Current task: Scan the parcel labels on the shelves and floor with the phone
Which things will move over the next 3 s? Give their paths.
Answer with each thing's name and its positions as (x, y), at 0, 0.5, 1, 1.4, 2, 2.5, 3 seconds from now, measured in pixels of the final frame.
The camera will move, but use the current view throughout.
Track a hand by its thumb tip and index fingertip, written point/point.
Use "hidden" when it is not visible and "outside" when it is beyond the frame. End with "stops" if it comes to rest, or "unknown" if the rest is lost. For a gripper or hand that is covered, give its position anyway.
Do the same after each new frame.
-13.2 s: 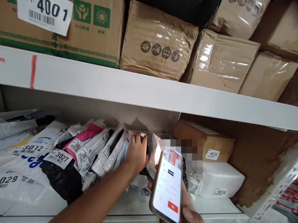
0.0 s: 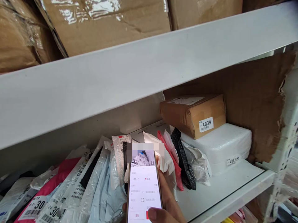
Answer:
smartphone: hidden (146, 191) (158, 188) (156, 185) (144, 208) (144, 217) outside

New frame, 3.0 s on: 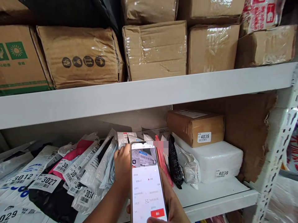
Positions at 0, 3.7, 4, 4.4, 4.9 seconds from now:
smartphone: (147, 185) hidden hidden (187, 192) (186, 192)
white plastic mailer: (149, 139) (144, 155) (147, 158) stops
left hand: (135, 156)/(138, 156) (149, 167)/(155, 167) (158, 174)/(159, 173) (166, 173)/(164, 173) (168, 172)/(166, 174)

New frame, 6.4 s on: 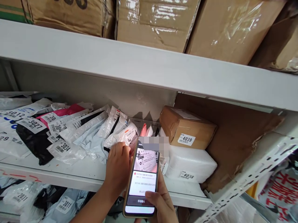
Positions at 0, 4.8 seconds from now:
smartphone: (143, 177) (103, 169)
right hand: (144, 189)/(152, 164) (127, 155)/(126, 145)

